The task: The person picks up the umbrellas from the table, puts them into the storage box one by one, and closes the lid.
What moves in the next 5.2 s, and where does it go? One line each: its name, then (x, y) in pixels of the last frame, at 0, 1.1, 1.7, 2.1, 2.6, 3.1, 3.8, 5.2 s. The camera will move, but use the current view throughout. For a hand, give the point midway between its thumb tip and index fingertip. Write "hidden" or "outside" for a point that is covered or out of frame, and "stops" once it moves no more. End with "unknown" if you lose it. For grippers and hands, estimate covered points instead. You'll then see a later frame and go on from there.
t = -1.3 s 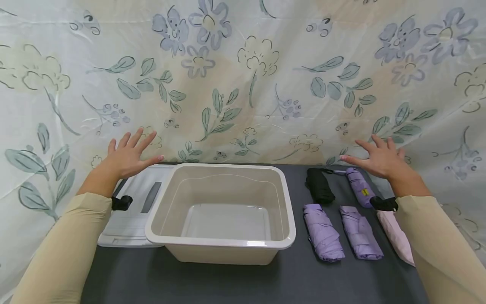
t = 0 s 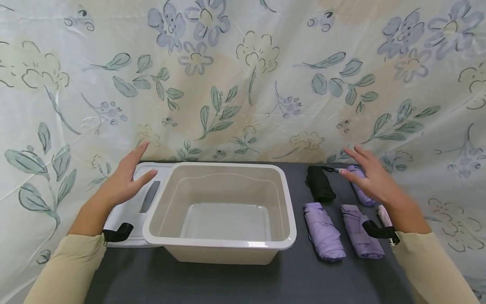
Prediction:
left hand: (153, 157) (159, 180) (157, 188) (159, 190) stops
right hand: (346, 160) (335, 188) (334, 204) (328, 213) (323, 222) (322, 224) (321, 225) (318, 226)

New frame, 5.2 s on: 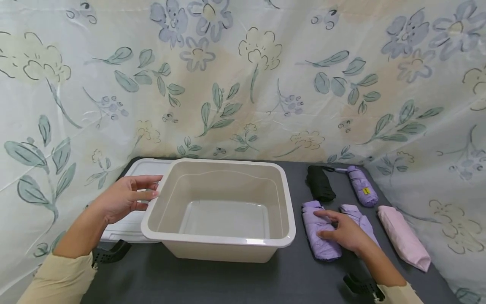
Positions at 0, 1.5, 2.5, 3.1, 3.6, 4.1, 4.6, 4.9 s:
lavender folded umbrella: (320, 230) (314, 224) (315, 204) (298, 194) (273, 186) (245, 186) (224, 197) (216, 200)
right hand: (318, 225) (311, 217) (313, 193) (297, 181) (272, 174) (241, 174) (218, 187) (208, 192)

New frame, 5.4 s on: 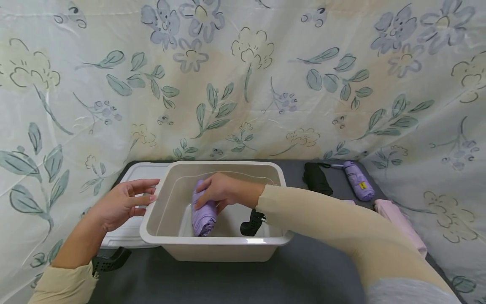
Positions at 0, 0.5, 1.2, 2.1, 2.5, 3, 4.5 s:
lavender folded umbrella: (204, 209) (198, 213) (195, 216) (197, 219) (192, 221) (188, 222) (193, 221)
right hand: (195, 202) (191, 208) (188, 215) (188, 220) (186, 223) (183, 219) (185, 215)

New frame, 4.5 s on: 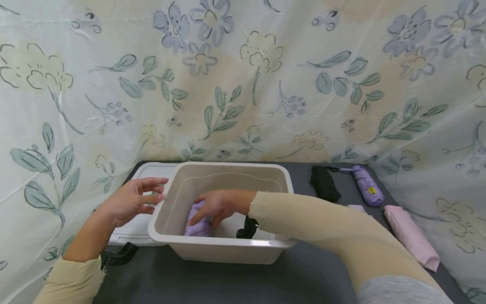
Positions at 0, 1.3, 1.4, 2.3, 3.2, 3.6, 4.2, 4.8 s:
right hand: (192, 215) (231, 174) (240, 171) (332, 180) (365, 210) (366, 217) (363, 225) (362, 226)

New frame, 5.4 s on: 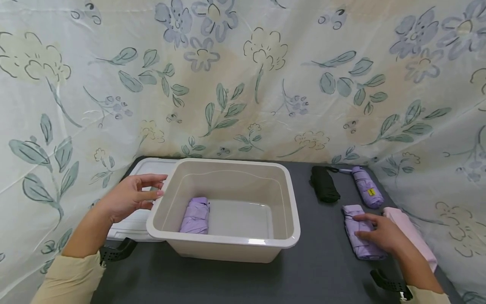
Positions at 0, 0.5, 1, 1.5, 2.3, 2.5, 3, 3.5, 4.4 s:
lavender folded umbrella with wide strap: (364, 232) (363, 232) (361, 231) (356, 230) (344, 222) (342, 221) (334, 218) (329, 208) (328, 200)
right hand: (357, 227) (355, 226) (354, 226) (349, 224) (339, 214) (337, 214) (332, 211) (327, 200) (326, 192)

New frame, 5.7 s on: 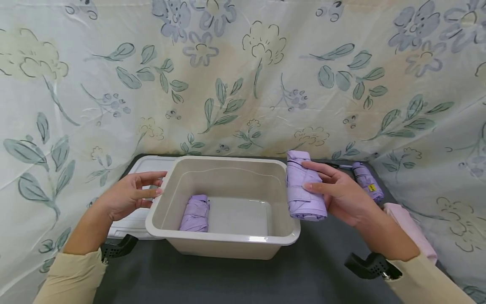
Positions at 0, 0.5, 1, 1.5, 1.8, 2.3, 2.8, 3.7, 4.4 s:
lavender folded umbrella with wide strap: (305, 187) (284, 183) (269, 177) (257, 176) (245, 180) (234, 184) (224, 190) (213, 208) (208, 213)
right hand: (305, 174) (283, 172) (268, 164) (254, 163) (241, 168) (228, 174) (217, 182) (206, 202) (204, 206)

